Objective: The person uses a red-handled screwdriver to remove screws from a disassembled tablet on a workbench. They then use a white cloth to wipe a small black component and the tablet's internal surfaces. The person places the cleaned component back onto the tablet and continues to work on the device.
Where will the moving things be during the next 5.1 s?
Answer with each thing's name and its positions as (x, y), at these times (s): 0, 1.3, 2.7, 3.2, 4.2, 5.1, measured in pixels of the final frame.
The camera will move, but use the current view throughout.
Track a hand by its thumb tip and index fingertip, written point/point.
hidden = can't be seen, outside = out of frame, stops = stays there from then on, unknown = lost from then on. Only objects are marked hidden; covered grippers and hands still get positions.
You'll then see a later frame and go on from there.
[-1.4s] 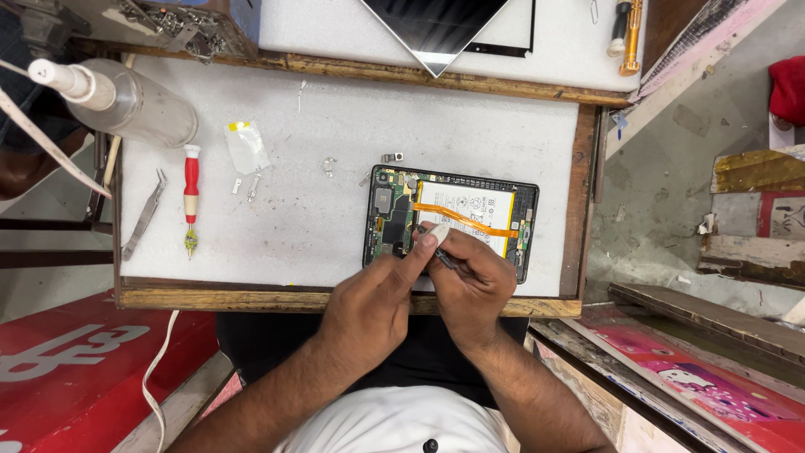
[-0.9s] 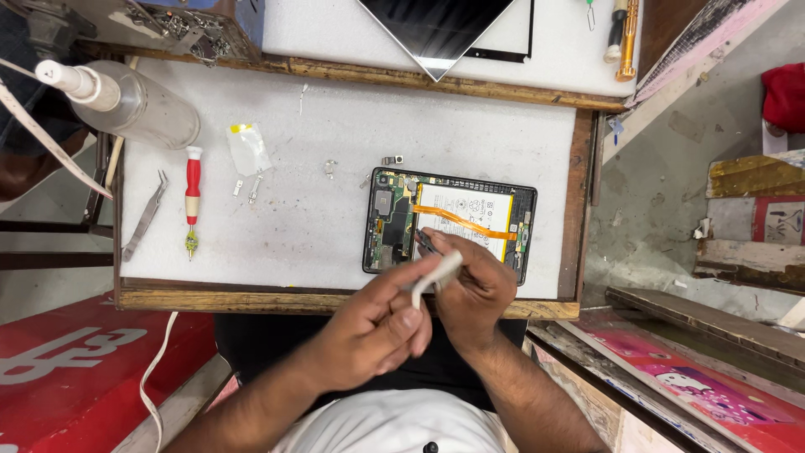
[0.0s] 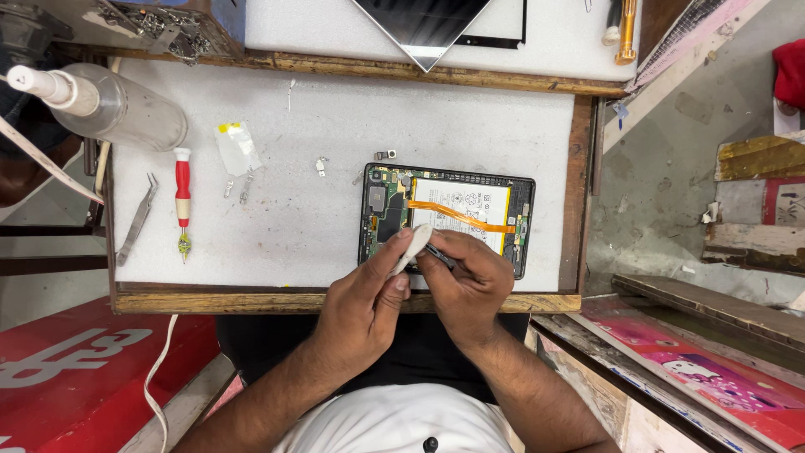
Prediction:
white toothbrush: (405, 259) (417, 258) (426, 235) (410, 240) (425, 236) (432, 239)
small black speaker component: (439, 255) (442, 259) (438, 256) (433, 249) (428, 247) (421, 239)
left hand: (406, 279)/(409, 230) (417, 282)/(424, 226) (398, 278)/(427, 239) (402, 272)/(408, 220) (393, 280)/(416, 237) (400, 280)/(420, 234)
right hand: (422, 250)/(430, 239) (426, 249)/(433, 237) (427, 242)/(425, 236) (421, 240)/(424, 225) (422, 236)/(420, 221) (424, 237)/(424, 228)

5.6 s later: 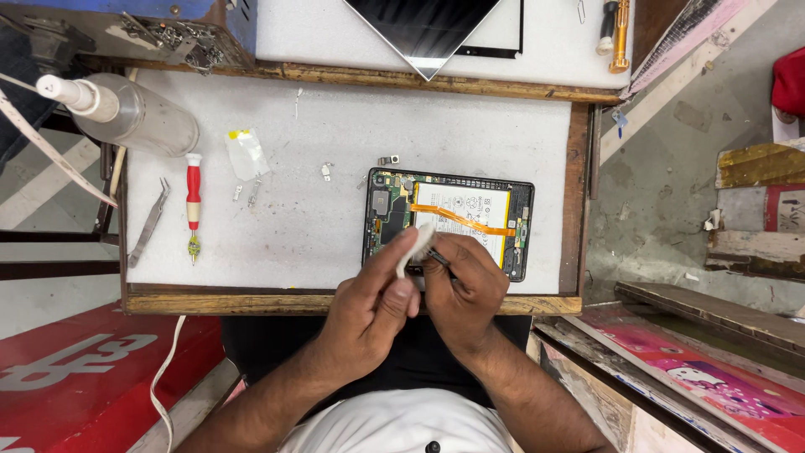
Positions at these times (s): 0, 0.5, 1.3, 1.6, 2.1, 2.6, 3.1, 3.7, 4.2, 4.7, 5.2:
white toothbrush: (406, 259) (419, 239) (426, 241) (422, 237) (410, 260) (420, 241) (416, 241) (394, 260) (422, 242) (428, 254) (412, 251)
small black speaker component: (436, 257) (435, 255) (433, 257) (433, 256) (435, 258) (432, 255) (428, 255) (432, 254) (429, 255) (419, 236) (428, 258)
left hand: (409, 281)/(415, 227) (407, 275)/(413, 232) (391, 278)/(417, 242) (398, 285)/(417, 241) (408, 285)/(413, 237) (395, 285)/(413, 243) (397, 286)/(414, 239) (397, 289)/(406, 239) (404, 285)/(415, 240) (401, 292)/(415, 242) (407, 276)/(412, 232)

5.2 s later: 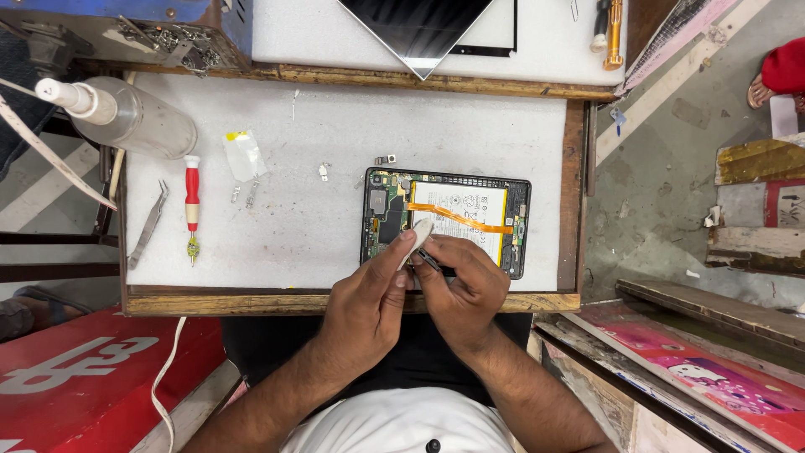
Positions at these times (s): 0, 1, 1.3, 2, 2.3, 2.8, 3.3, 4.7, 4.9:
white toothbrush: (410, 250) (420, 237) (430, 244) (430, 246) (412, 277) (241, 224) (352, 216) (332, 234) (332, 234)
small black speaker component: (426, 258) (426, 256) (432, 258) (432, 254) (420, 244) hidden hidden (495, 142) (495, 142)
opened tablet with exposed battery: (445, 223) (445, 223) (445, 223) (445, 223) (445, 223) (445, 223) (445, 223) (451, 255) (446, 263)
left hand: (405, 276)/(409, 232) (398, 286)/(413, 236) (401, 287)/(417, 239) (408, 287)/(420, 239) (401, 299)/(406, 252) (257, 234)/(238, 197) (340, 234)/(342, 213) (350, 244)/(351, 221) (349, 243)/(350, 221)
right hand: (419, 253)/(427, 242) (430, 251)/(432, 246) (436, 252)/(435, 243) (435, 250)/(436, 243) (436, 256)/(435, 247) (461, 408)/(475, 407) (483, 433)/(479, 426) (518, 307)/(545, 225) (492, 333)/(552, 247)

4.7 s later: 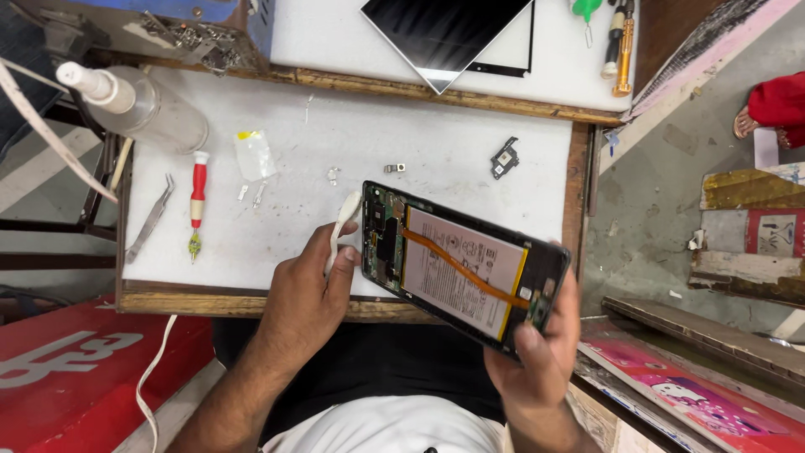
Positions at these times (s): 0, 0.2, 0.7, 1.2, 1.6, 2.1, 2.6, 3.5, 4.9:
white toothbrush: (335, 239) (334, 239) (370, 213) (349, 196) (324, 232) (358, 230) (342, 226) (343, 227) (479, 309)
opened tablet with exposed battery: (458, 268) (453, 276) (467, 243) (457, 234) (455, 233) (455, 234) (451, 236) (436, 252) (428, 249)
left hand: (353, 250)/(354, 227) (352, 249)/(352, 227) (319, 259)/(349, 210) (286, 239)/(341, 192) (306, 243)/(351, 204) (299, 247)/(333, 214) (310, 243)/(328, 213) (330, 240)/(318, 237) (472, 340)/(467, 311)
right hand: (520, 322)/(547, 242) (493, 347)/(554, 264) (520, 274)/(569, 206) (509, 264)/(558, 197) (506, 261)/(550, 196) (505, 259)/(549, 194) (504, 260)/(542, 196) (491, 284)/(532, 221) (532, 278)/(522, 259)

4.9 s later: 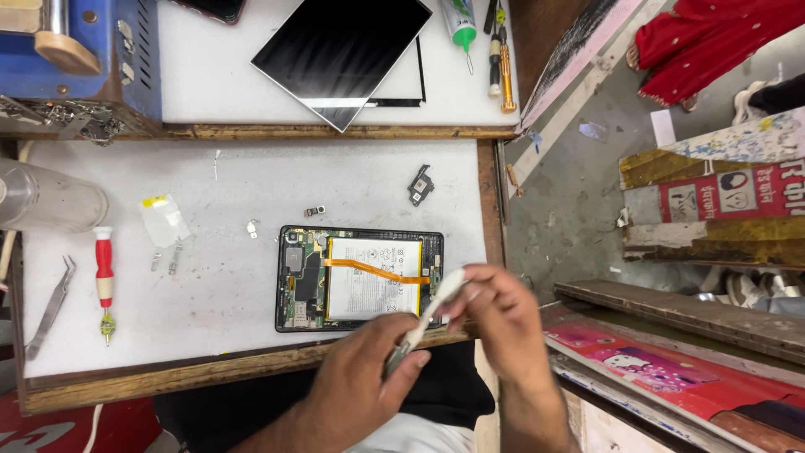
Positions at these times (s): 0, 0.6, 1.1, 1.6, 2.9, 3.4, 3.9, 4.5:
white toothbrush: (420, 325) (456, 336) (511, 220) (480, 208) stops
left hand: (420, 356)/(411, 328) (452, 366)/(456, 348) (352, 333)/(359, 323) (284, 290)/(279, 267) (298, 272)/(280, 285) (283, 273)/(272, 280) (252, 292)/(245, 294) (246, 294)/(239, 290)
right hand: (466, 285)/(456, 269) (490, 282)/(486, 274) (476, 318)/(479, 288) (468, 262)/(463, 260) (396, 335)/(371, 262) (397, 318)/(377, 252) (454, 207)/(452, 185) (420, 211)/(427, 171)

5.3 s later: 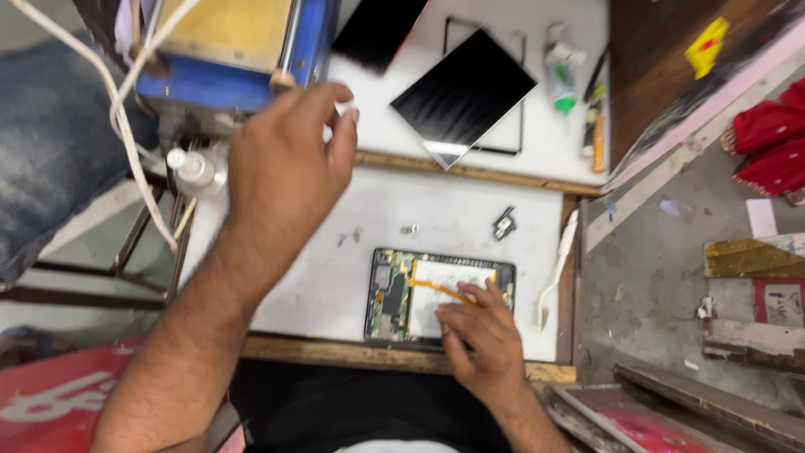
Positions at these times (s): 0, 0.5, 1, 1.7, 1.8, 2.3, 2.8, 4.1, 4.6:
small white cloth: (557, 33) (557, 33) (557, 33) hidden hidden hidden (468, 304) (403, 380) (371, 277)
left hand: (351, 113)/(343, 95) (360, 13)/outside outside outside outside outside (442, 293)/(464, 278) (410, 391)/(402, 380) (365, 290)/(369, 266)
right hand: (449, 324)/(441, 313) (438, 326)/(431, 316) (435, 334)/(429, 323) (433, 338)/(427, 326) (432, 339)/(427, 325) (437, 334)/(431, 322) (454, 327)/(467, 296) (413, 359)/(423, 349) (425, 331)/(423, 328)

